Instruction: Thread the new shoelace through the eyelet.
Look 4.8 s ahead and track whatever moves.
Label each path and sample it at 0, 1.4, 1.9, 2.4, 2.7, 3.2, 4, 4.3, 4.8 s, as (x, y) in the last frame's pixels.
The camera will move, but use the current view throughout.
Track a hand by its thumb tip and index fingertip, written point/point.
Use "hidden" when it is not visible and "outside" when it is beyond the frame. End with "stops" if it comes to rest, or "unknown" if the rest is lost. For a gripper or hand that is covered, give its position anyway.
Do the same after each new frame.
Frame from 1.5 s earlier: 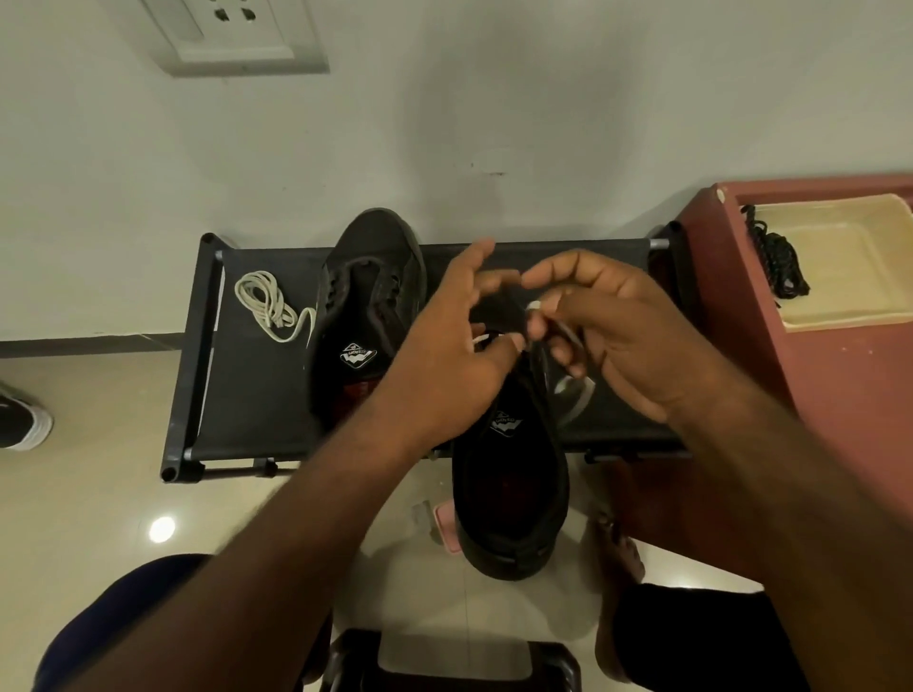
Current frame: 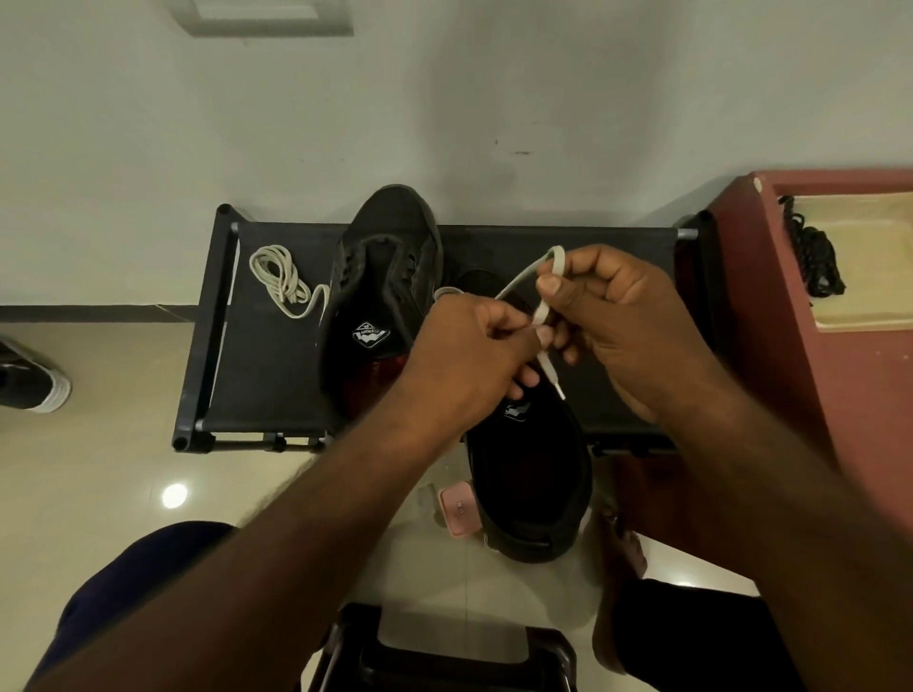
white shoelace: (545, 293) (499, 284) (496, 304) (491, 300) (487, 304) (487, 311) stops
left hand: (545, 330)/(551, 340) (508, 313)/(514, 311) (545, 427)/(520, 371) (545, 445)/(520, 381) (546, 454)/(514, 381) (546, 464)/(508, 374) (546, 455)/(507, 357) (543, 455)/(508, 358) (538, 453)/(509, 356)
right hand: (543, 278)/(539, 276) (531, 315)/(520, 309) (507, 332)/(506, 332) (495, 342)/(493, 335) (489, 351)/(491, 342) (494, 356)/(511, 331) (495, 349)/(512, 332) (499, 355)/(520, 334) (503, 353)/(522, 335)

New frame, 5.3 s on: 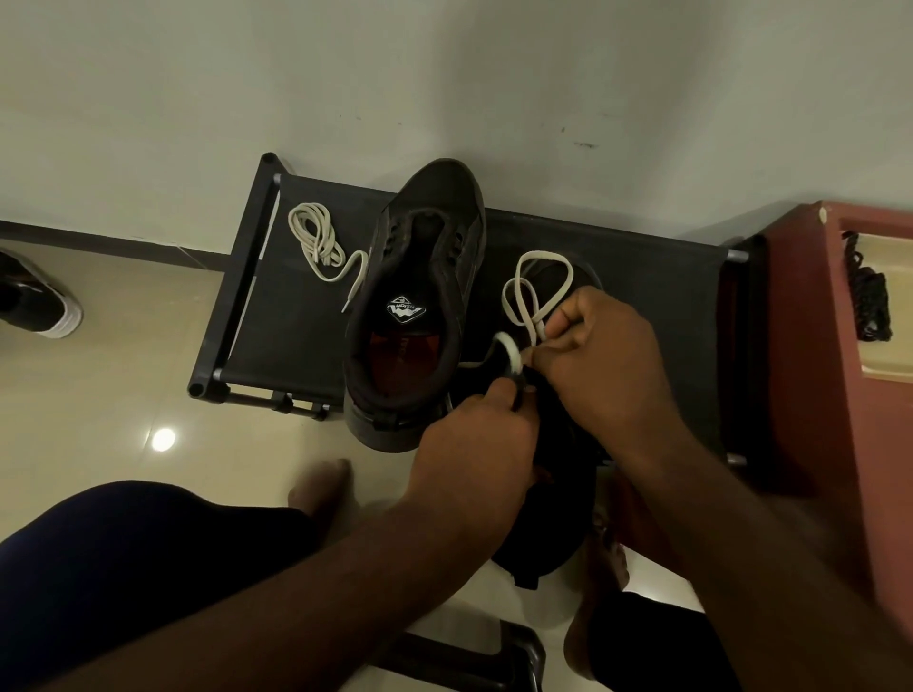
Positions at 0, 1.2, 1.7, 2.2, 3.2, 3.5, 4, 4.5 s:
white shoelace: (528, 308) (529, 306) (513, 310) (518, 315) (524, 313) (533, 311) (559, 304) (542, 305)
left hand: (547, 450)/(542, 369) (570, 441)/(558, 364) (555, 389)/(533, 369) (534, 382)/(521, 356) (539, 358)/(535, 373) (541, 355)/(545, 381) (586, 329)/(590, 360) (526, 365)/(516, 342)
right hand: (532, 353)/(547, 338) (539, 323)/(547, 328) (535, 314)/(537, 341) (525, 347)/(527, 358) (545, 341)/(533, 368) (555, 340)/(545, 363) (556, 332)/(560, 365) (559, 339)/(591, 289)

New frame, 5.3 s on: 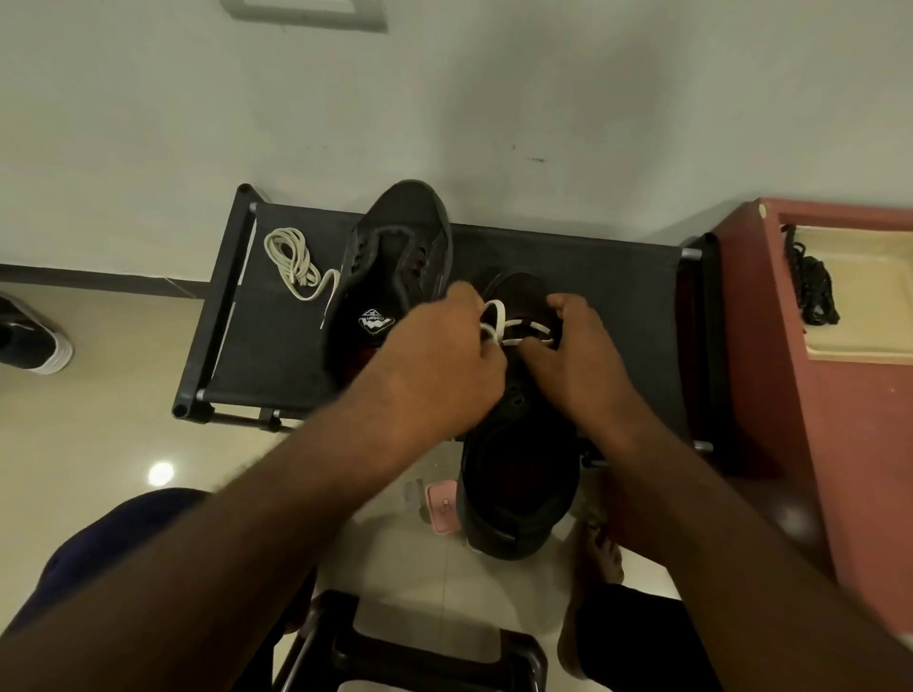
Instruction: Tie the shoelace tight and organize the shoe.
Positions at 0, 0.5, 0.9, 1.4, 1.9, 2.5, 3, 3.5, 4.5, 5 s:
black sneaker: (521, 419) (525, 422) (523, 422) (519, 419) (519, 419) (519, 419) (538, 455) (549, 455) stops
white shoelace: (502, 325) (507, 323) (503, 323) (512, 301) (479, 295) (535, 308) (541, 294) stops
left hand: (499, 324)/(491, 315) (511, 346)/(490, 335) (501, 350)/(490, 348) (500, 312)/(494, 243) (473, 237)/(490, 206) (537, 309)/(529, 253) (564, 371)/(555, 337) (557, 374)/(563, 334) stops
right hand: (515, 340)/(544, 295) (523, 338)/(543, 296) (522, 332)/(522, 302) (515, 310)/(514, 307) (498, 298)/(490, 280) (638, 252)/(633, 256) (587, 314)/(582, 325) (580, 325)/(571, 329) (571, 334)/(566, 340) (566, 339)/(565, 342)

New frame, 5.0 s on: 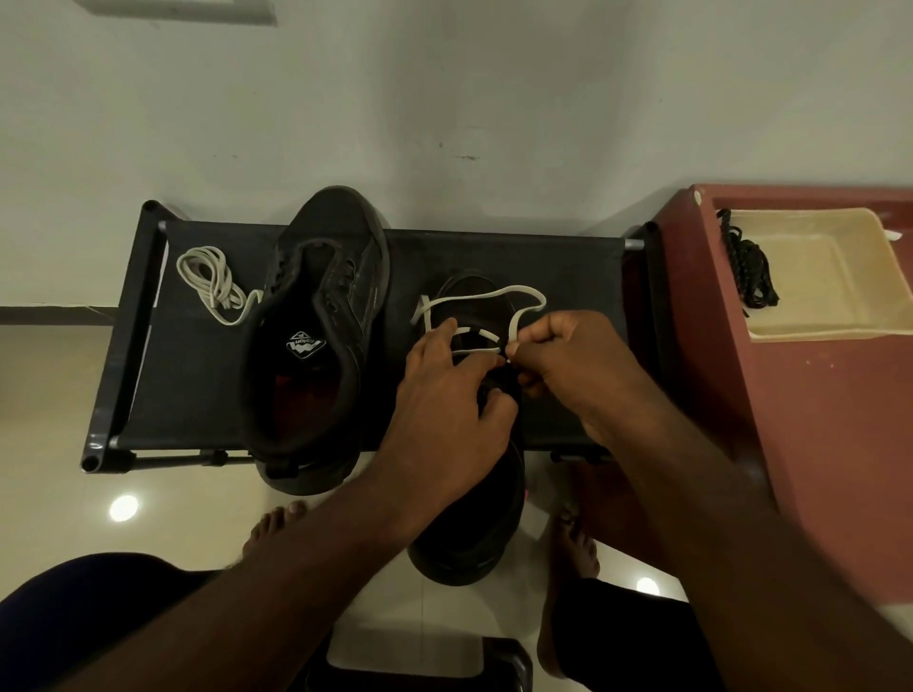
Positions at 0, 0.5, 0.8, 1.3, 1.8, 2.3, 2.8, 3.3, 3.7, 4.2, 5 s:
black sneaker: (495, 468) (494, 468) (495, 469) (492, 466) (485, 458) (482, 457) (487, 463) (491, 463) (490, 459) (486, 457) (470, 432)
white shoelace: (482, 298) (482, 298) (483, 299) (483, 299) (482, 299) (481, 299) (494, 304) (497, 330) (505, 357) (493, 344) (485, 346)
left hand: (499, 382)/(503, 339) (500, 383)/(507, 346) (499, 385)/(501, 343) (496, 389)/(495, 346) (498, 390)/(513, 348) (500, 393)/(516, 358) (505, 391)/(509, 351) (510, 392)/(481, 310) (512, 388)/(434, 291) (508, 386)/(429, 291) (453, 349)/(445, 353)
right hand: (512, 346)/(512, 348) (504, 349)/(504, 348) (508, 350)/(505, 354) (502, 348)/(505, 364) (504, 348)/(504, 369) (498, 366)/(508, 387) (531, 345)/(544, 360) (516, 327)/(521, 337) (544, 304)/(520, 299) (493, 344)/(508, 377) (488, 357)/(514, 386)

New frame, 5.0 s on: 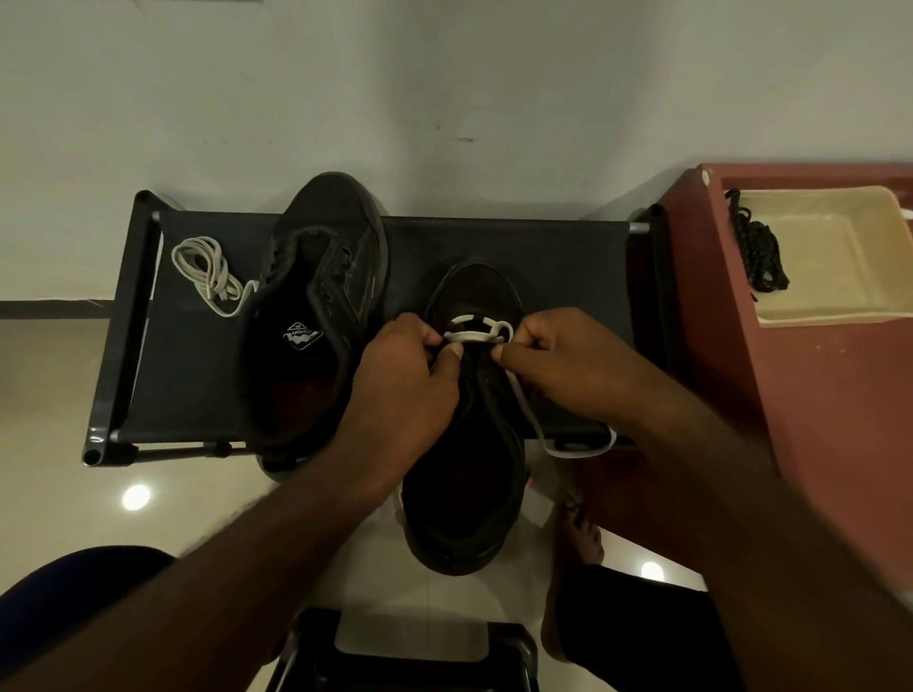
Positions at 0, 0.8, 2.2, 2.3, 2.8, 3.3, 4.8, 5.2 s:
left hand: (453, 339)/(444, 343) (442, 321)/(446, 354) (439, 342)/(453, 353) (437, 346)/(455, 357) (455, 340)/(456, 363) (432, 296)/(444, 292) unknown
right hand: (488, 346)/(515, 375) (510, 335)/(518, 365) (501, 345)/(504, 364) (504, 349)/(502, 364) (500, 339)/(506, 363) (515, 313)/(507, 321) unknown

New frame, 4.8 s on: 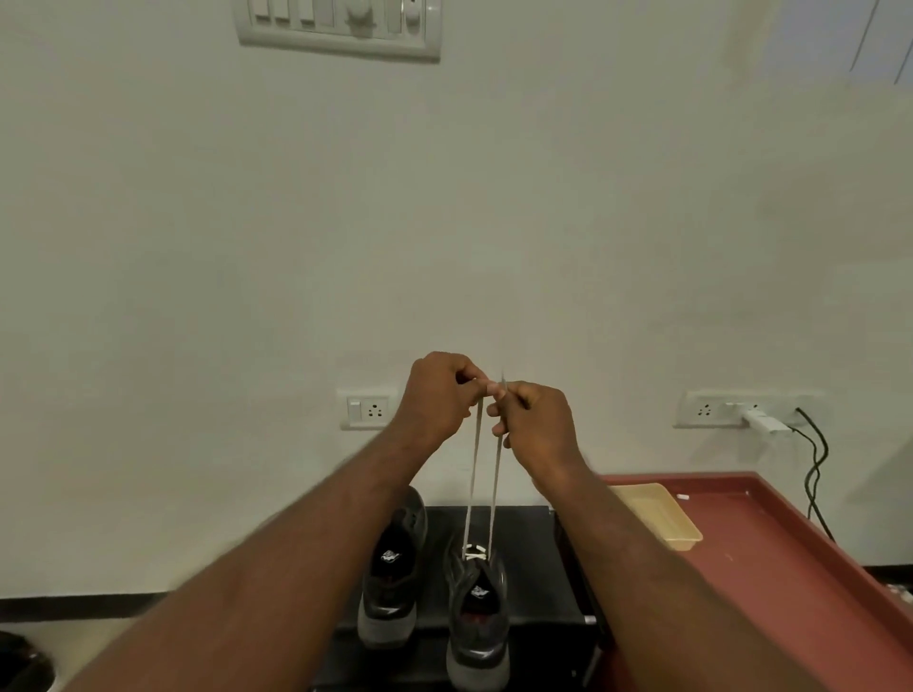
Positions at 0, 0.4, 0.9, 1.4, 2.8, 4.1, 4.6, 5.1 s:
black sneaker: (478, 606) (478, 606) (478, 606) (478, 606) (451, 573) (469, 606) stops
white shoelace: (485, 485) (483, 483) (482, 486) (483, 480) (471, 410) (458, 514) (460, 529) (450, 540)
left hand: (492, 383)/(486, 389) (486, 380)/(480, 358) (479, 377)/(484, 380) (469, 372)/(478, 360) (468, 300)/(475, 307) (450, 353)/(457, 357) (422, 485)/(416, 472) (459, 552)/(451, 557)
right hand: (502, 389)/(488, 393) (498, 386)/(476, 395) (498, 391)/(477, 388) (494, 376)/(483, 383) (495, 295)/(489, 302) (520, 360)/(512, 358) (536, 481)/(532, 481) (477, 539)/(478, 547)

